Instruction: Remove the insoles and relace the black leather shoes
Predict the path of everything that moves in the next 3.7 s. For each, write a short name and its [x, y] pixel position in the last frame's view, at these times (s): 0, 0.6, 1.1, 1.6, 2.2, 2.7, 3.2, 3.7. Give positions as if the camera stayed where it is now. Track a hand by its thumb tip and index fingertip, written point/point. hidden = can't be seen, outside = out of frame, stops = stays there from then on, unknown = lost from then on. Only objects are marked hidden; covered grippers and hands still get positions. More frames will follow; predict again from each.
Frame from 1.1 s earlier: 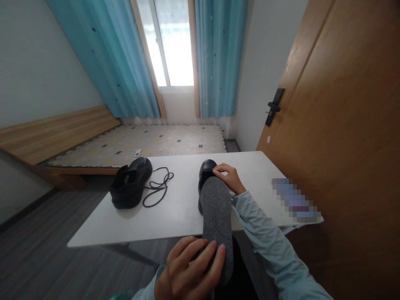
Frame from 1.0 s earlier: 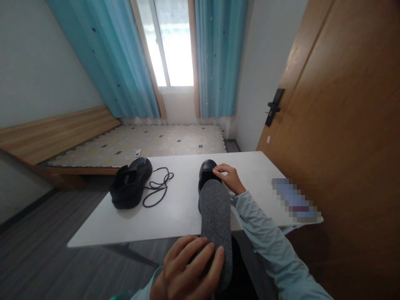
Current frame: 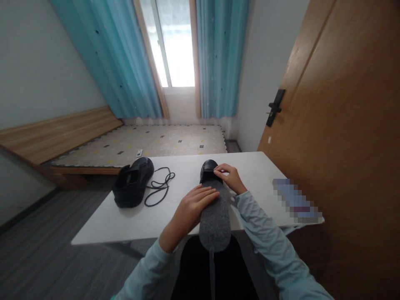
gray felt insole: [215, 217] [215, 209] [216, 195] [218, 194] [219, 194] hidden hidden hidden
left hand: [210, 204]/[220, 195] [208, 191]/[219, 189] [207, 185]/[217, 185] unknown

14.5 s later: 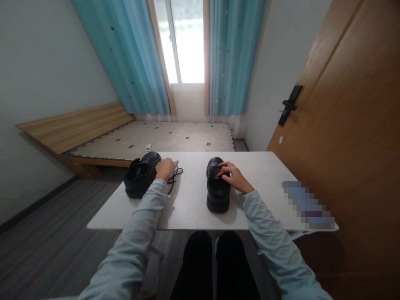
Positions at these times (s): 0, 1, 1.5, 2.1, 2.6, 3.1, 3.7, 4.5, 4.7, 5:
black shoelace: [173, 177] [184, 176] [172, 180] [171, 181] [172, 181] [172, 182] [169, 178] [171, 180] stops
left hand: [178, 163]/[170, 164] [188, 150]/[191, 146] [206, 162]/[205, 157] [203, 167]/[205, 170] [207, 167]/[208, 167] [208, 167]/[209, 169] [204, 164]/[203, 165] [205, 166]/[208, 165] stops
right hand: [223, 176]/[219, 178] [224, 177]/[219, 177] [221, 174]/[218, 175] [219, 170]/[217, 173] [218, 170]/[213, 167] [211, 165]/[213, 168] [215, 169]/[215, 169] [214, 165]/[210, 164] stops

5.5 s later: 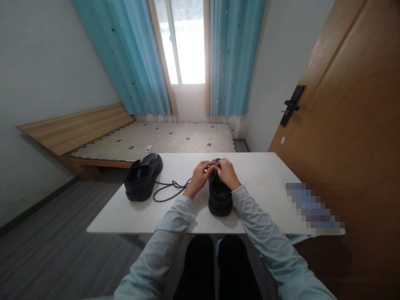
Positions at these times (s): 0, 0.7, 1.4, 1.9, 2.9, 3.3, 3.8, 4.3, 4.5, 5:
black shoelace: [176, 187] [183, 184] [187, 182] [187, 182] [186, 184] [187, 183] [187, 184] [187, 184] [182, 187] [199, 184]
left hand: [213, 167]/[216, 165] [214, 166]/[217, 165] [218, 164]/[221, 159] [224, 164]/[224, 164] [224, 161]/[225, 162] [227, 168]/[229, 169] [227, 168]/[229, 167] [220, 160]/[222, 158] [207, 160]/[207, 157] [210, 168]/[208, 171]
right hand: [216, 166]/[215, 169] [230, 157]/[232, 160] [228, 158]/[230, 159] [226, 167]/[229, 163] [233, 169]/[232, 167] [233, 169]/[233, 167] [230, 170]/[232, 169] [228, 170]/[233, 170] [230, 169]/[234, 169] [236, 164]/[238, 165]

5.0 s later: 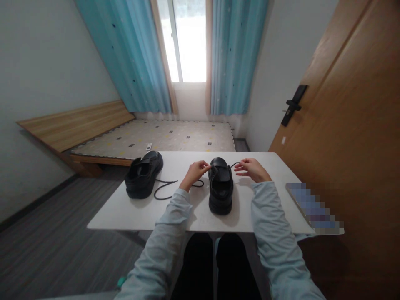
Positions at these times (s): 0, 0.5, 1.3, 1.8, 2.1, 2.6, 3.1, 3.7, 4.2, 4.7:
black shoelace: [200, 182] [199, 178] [214, 167] [217, 167] [216, 167] [213, 166] [212, 168] [216, 160] [216, 162] [218, 140]
left hand: [211, 167]/[209, 169] [203, 163]/[200, 167] [186, 156]/[184, 157] [176, 167]/[176, 168] [153, 168]/[151, 169] [120, 149]/[119, 151] [180, 109]/[173, 108] [227, 128]/[221, 126] [227, 140]/[222, 139] [222, 97]/[220, 97]
right hand: [238, 163]/[239, 164] [260, 155]/[259, 154] [311, 157]/[311, 160] [325, 160]/[324, 159] [324, 156]/[324, 153] [330, 133]/[331, 133] [283, 101]/[283, 103] [222, 121]/[224, 122] [221, 136]/[228, 136] [208, 152]/[209, 154]

